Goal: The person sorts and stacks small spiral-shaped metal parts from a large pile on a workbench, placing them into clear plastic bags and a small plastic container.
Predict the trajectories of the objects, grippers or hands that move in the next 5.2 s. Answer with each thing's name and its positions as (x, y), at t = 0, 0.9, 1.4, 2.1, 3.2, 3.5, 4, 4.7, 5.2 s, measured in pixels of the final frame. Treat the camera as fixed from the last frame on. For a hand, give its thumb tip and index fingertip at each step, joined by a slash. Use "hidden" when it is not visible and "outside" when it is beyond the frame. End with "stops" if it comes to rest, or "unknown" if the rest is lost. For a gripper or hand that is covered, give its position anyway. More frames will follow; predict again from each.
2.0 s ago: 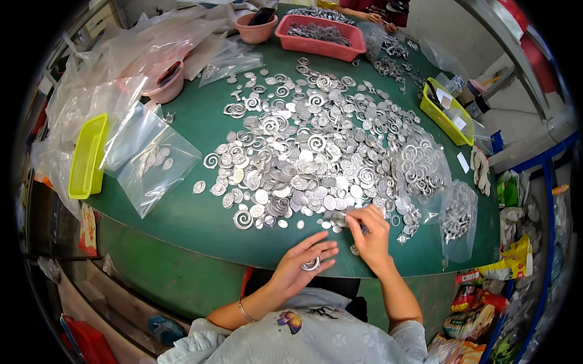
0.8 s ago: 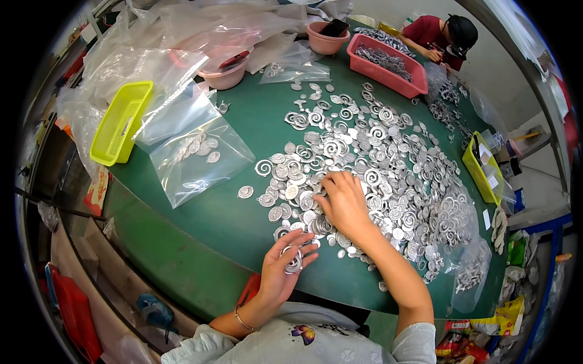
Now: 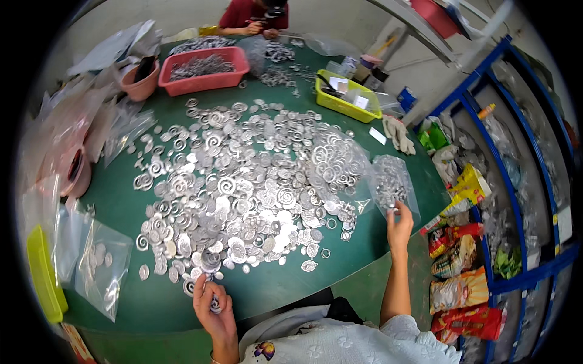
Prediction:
stack of silver metal spirals: (216, 303) hidden hidden (211, 286) (217, 272) (191, 246) (192, 238) (185, 238) (201, 246)
silver metal spiral: (181, 185) (181, 185) (181, 185) (181, 185) (185, 180) (185, 206) hidden hidden hidden
silver metal spiral: hidden hidden (184, 217) (218, 255) hidden hidden hidden hidden hidden
silver metal spiral: hidden hidden hidden hidden hidden hidden (198, 181) (185, 193) hidden
left hand: (208, 288)/(205, 272) (192, 292)/(193, 278) (193, 257)/(186, 250) (203, 259)/(221, 256) (203, 248)/(216, 242) (169, 221)/(189, 212) (180, 216)/(194, 209) (170, 217)/(184, 209) (188, 220)/(204, 221)
right hand: (397, 212)/(401, 207) (225, 244)/(220, 232) (198, 225)/(185, 210) (226, 242)/(220, 233) (187, 179)/(188, 172) (189, 202)/(193, 202) (201, 182)/(204, 175) (183, 191)/(182, 190) (185, 195)/(181, 183)

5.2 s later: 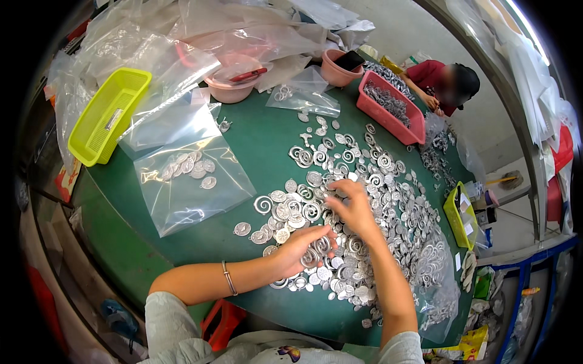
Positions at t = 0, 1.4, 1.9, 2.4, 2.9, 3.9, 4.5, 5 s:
stack of silver metal spirals: (315, 252) (315, 253) (319, 261) (320, 265) (317, 252) (317, 255) stops
left hand: (325, 226)/(334, 236) (313, 220)/(337, 233) (328, 236)/(342, 241) (333, 247)/(346, 245) (321, 225)/(335, 229) (322, 228)/(336, 234) (328, 240)/(338, 239) (328, 244)/(337, 241)
right hand: (328, 201)/(331, 189) (333, 197)/(334, 195) (329, 187)/(330, 171) (318, 184)/(316, 175) (340, 206)/(340, 197) (354, 196)/(358, 187) (364, 218)/(362, 212) (359, 220)/(365, 211)

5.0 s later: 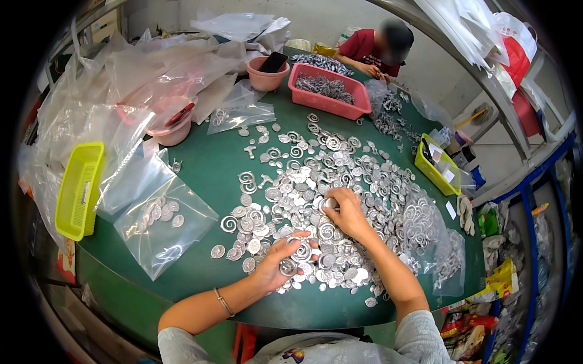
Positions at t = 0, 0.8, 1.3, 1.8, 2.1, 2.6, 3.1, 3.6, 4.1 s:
stack of silver metal spirals: (295, 257) (296, 256) (289, 252) (285, 251) (284, 252) (284, 252) (288, 254) (296, 261) (294, 261)
left hand: (296, 240)/(307, 234) (299, 243)/(309, 235) (290, 239)/(299, 230) (286, 237)/(293, 227) (285, 236)/(292, 228) (280, 234)/(291, 228) (279, 233)/(297, 230) (294, 245)/(307, 239) (292, 245)/(305, 238)
right hand: (326, 208)/(329, 197) (324, 177)/(331, 174) (323, 174)/(324, 171) (377, 262)/(379, 255) (443, 297)/(441, 296) (454, 269)/(461, 261) (371, 203)/(380, 187) (329, 215)/(324, 202) (333, 178)/(340, 172)

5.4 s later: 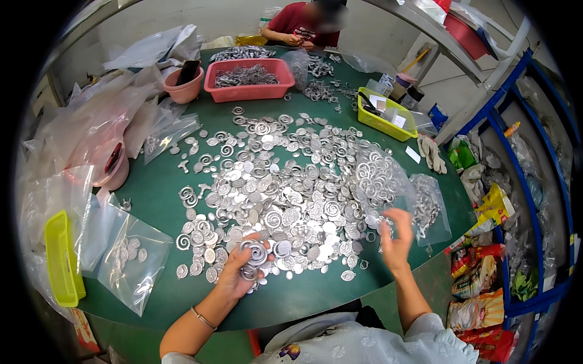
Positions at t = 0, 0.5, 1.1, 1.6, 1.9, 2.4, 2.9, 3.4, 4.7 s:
right hand: (383, 223)/(385, 213) (308, 216)/(312, 208) (433, 232)/(433, 230) (345, 214)/(345, 207) (318, 186)/(323, 180) (306, 172)/(305, 174) (287, 188)/(287, 183) (335, 211)/(330, 204) (340, 221)/(338, 215)

